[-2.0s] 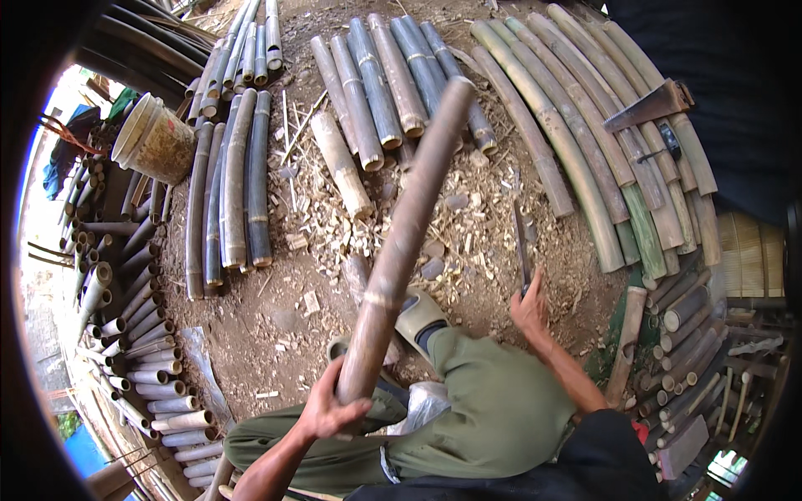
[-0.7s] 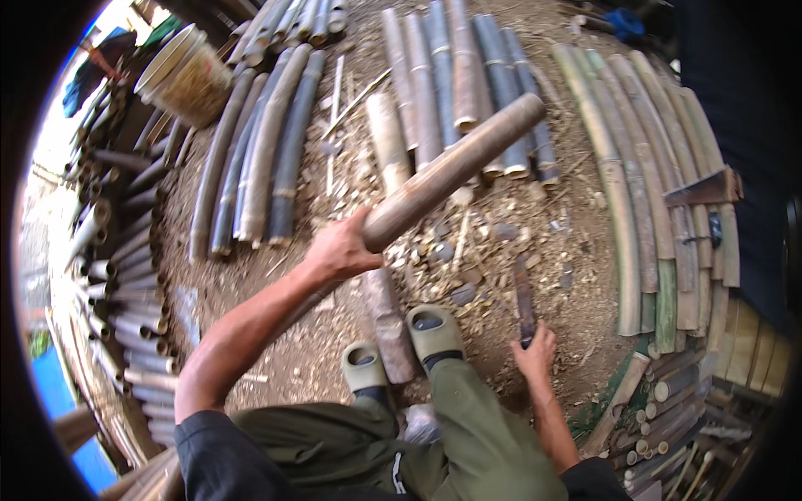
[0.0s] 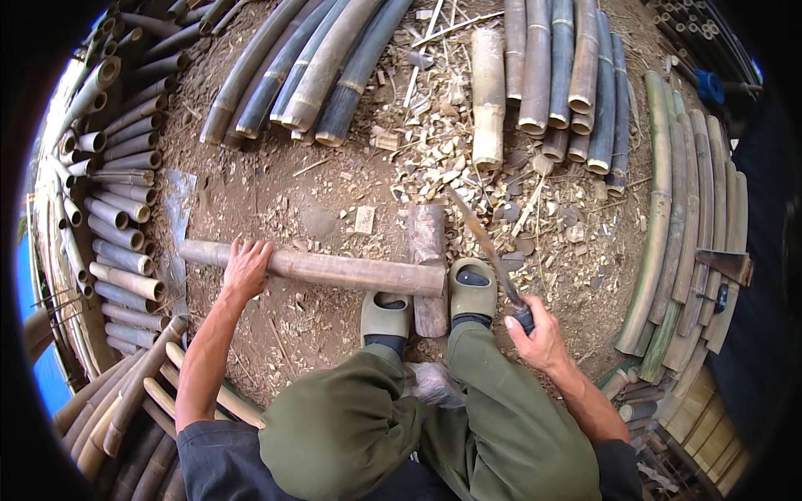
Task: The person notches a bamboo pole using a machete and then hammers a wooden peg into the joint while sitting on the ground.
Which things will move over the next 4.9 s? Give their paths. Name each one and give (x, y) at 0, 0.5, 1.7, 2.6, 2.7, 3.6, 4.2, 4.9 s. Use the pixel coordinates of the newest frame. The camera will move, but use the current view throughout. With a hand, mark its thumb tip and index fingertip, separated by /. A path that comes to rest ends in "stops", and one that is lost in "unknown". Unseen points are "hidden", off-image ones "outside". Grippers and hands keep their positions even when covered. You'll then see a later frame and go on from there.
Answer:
brown bamboo pole: (313, 268) (318, 266) (318, 271) (320, 268) (320, 267) (319, 252) stops
machete: (494, 263) (412, 251) (431, 263) (432, 253) (433, 253) (447, 260) (426, 202) (441, 252)
left hand: (266, 279)/(272, 244) (315, 284)/(321, 254) (317, 274)/(320, 252) (317, 281)/(320, 248) (312, 286)/(321, 249) (314, 259)/(318, 232) (309, 250)/(312, 233) (310, 267)/(317, 241)
right hand: (510, 321)/(519, 303) (458, 301)/(467, 279) (456, 293)/(466, 277) (464, 287)/(475, 276) (466, 289)/(476, 278) (463, 286)/(471, 271) (457, 283)/(464, 262) (467, 287)/(476, 274)

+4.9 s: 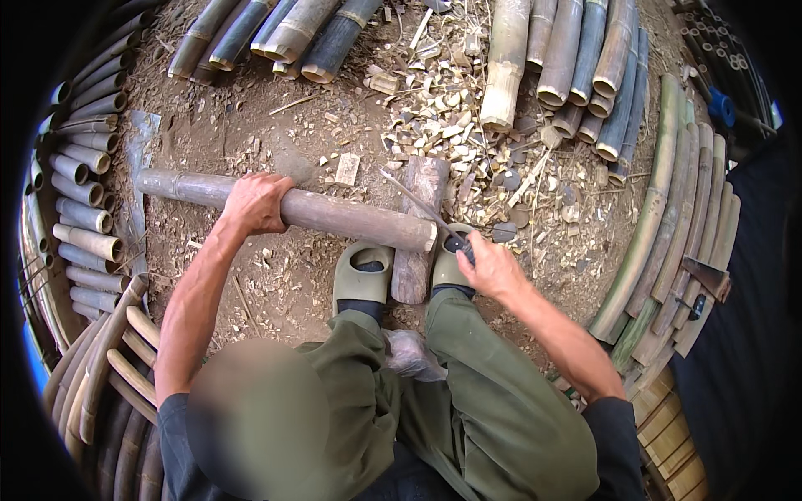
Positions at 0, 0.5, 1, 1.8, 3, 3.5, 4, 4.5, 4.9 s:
brown bamboo pole: (291, 205) (288, 210) (289, 216) (290, 219) (292, 195) (292, 197) (295, 200) (291, 209) (180, 98)
machete: (430, 214) (410, 194) (432, 229) (430, 218) (433, 214) (417, 186) (444, 235) (425, 217) (517, 189)
left hand: (279, 222)/(288, 192) (282, 223)/(283, 192) (279, 212)/(283, 190) (283, 235)/(293, 201) (293, 218)/(308, 185) (300, 214)/(305, 182) (296, 200)/(300, 181) (290, 216)/(302, 182) (209, 132)/(190, 94)
right hand: (455, 257)/(466, 243) (448, 260)/(459, 241) (454, 259)/(466, 244) (453, 265)/(466, 244) (459, 260)/(469, 246) (456, 258)/(465, 241) (457, 262)/(467, 243) (462, 254)/(471, 241) (519, 238)/(524, 235)

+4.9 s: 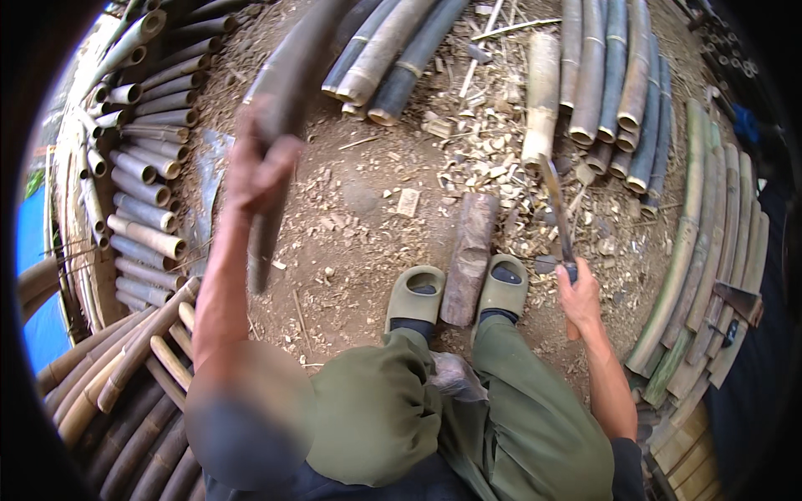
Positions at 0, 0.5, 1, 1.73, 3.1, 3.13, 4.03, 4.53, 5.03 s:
brown bamboo pole: (278, 119) (344, 240) (355, 238) (354, 241) (356, 227) stops
machete: (560, 225) (520, 218) (472, 237) (470, 237) (483, 240) (481, 237) (480, 213) (480, 242) (466, 239)
left hand: (304, 151)/(285, 118) (281, 202)/(283, 216) (376, 261)/(382, 227) (373, 259)/(384, 233) (361, 255)/(381, 222) (363, 252)/(382, 220) (366, 237)/(379, 216) (372, 233)/(380, 210) (369, 248)/(377, 224)
right hand: (561, 270)/(566, 268) (535, 276)/(544, 260) (503, 293)/(515, 274) (501, 287)/(510, 273) (509, 290)/(518, 277) (507, 289)/(517, 274) (499, 284)/(508, 269) (504, 282)/(513, 274) (502, 278)/(511, 265)

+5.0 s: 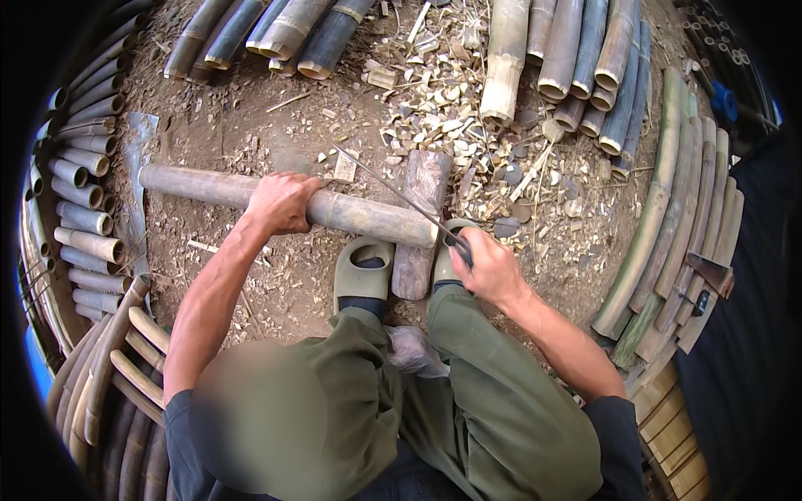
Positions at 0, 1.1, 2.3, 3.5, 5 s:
machete: (411, 204) (438, 220) (438, 209) (417, 194) (419, 189)

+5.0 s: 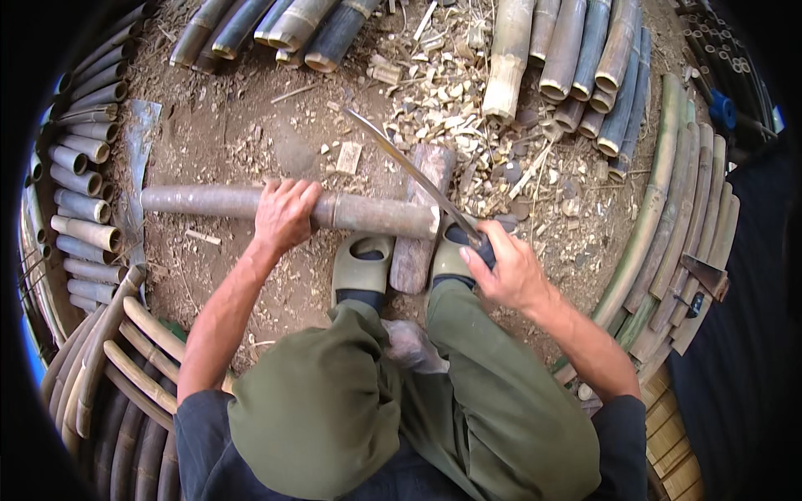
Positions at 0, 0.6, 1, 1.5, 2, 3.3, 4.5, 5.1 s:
brown bamboo pole: (291, 207) (288, 207) (375, 215) (439, 316) (443, 317) (439, 310) (435, 300) (425, 293)
machete: (424, 183) (553, 231) (559, 232) (504, 243) (509, 238) (497, 238) (503, 222) (506, 204)
left hand: (305, 211)/(313, 193) (223, 219)/(223, 181) (285, 285)/(302, 199) (399, 389)/(396, 311) (414, 397)/(403, 323) (411, 360)/(400, 351) (395, 348)/(395, 356) (375, 337)/(389, 348)
right hand: (466, 253)/(479, 231) (540, 269)/(549, 258) (550, 279)/(545, 275) (510, 286)/(509, 288) (515, 270)/(511, 275) (509, 272)/(503, 273) (515, 258)/(505, 264) (506, 253)/(502, 255)

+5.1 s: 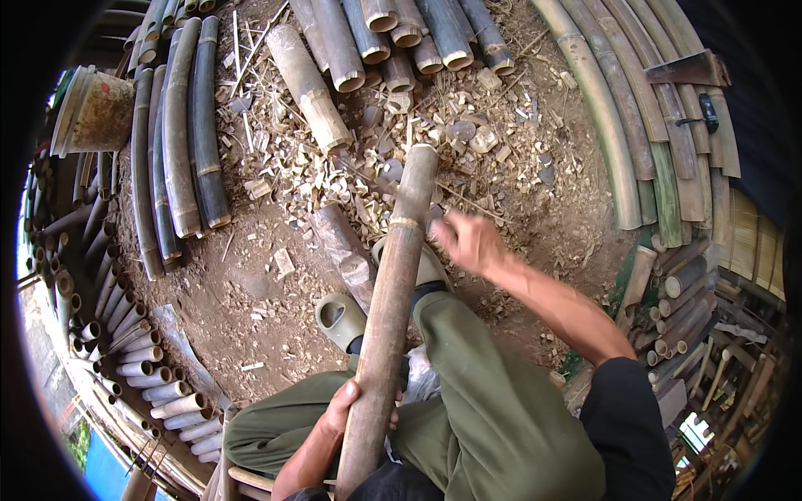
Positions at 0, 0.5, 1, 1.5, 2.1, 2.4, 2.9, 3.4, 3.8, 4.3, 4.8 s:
brown bamboo pole: (387, 323) (385, 322) (383, 321) (379, 319) (370, 318) (369, 317) (362, 314) (359, 285) (370, 88) outside outside
machete: (403, 203) (401, 198) (404, 182) (400, 179) (389, 201) (380, 225) (389, 167) (463, 172) (497, 222) stops
left hand: (349, 382)/(392, 379) (349, 374)/(399, 380) (347, 374)/(395, 382) (340, 381)/(392, 386) (340, 371)/(389, 373) (338, 373)/(388, 377) (328, 362)/(381, 371) (344, 406)/(355, 370) (410, 127)/(360, 99) (356, 162)/(341, 141) (308, 224)/(305, 208)
right hand: (427, 245)/(445, 241) (421, 246)/(439, 242) (422, 233)/(440, 234) (416, 231)/(438, 232) (408, 230)/(434, 235) (403, 243)/(428, 237) (398, 233)/(422, 226) (478, 216)/(490, 205) (422, 254)/(438, 184) (471, 55)/(477, 36) (620, 155)/(646, 157)

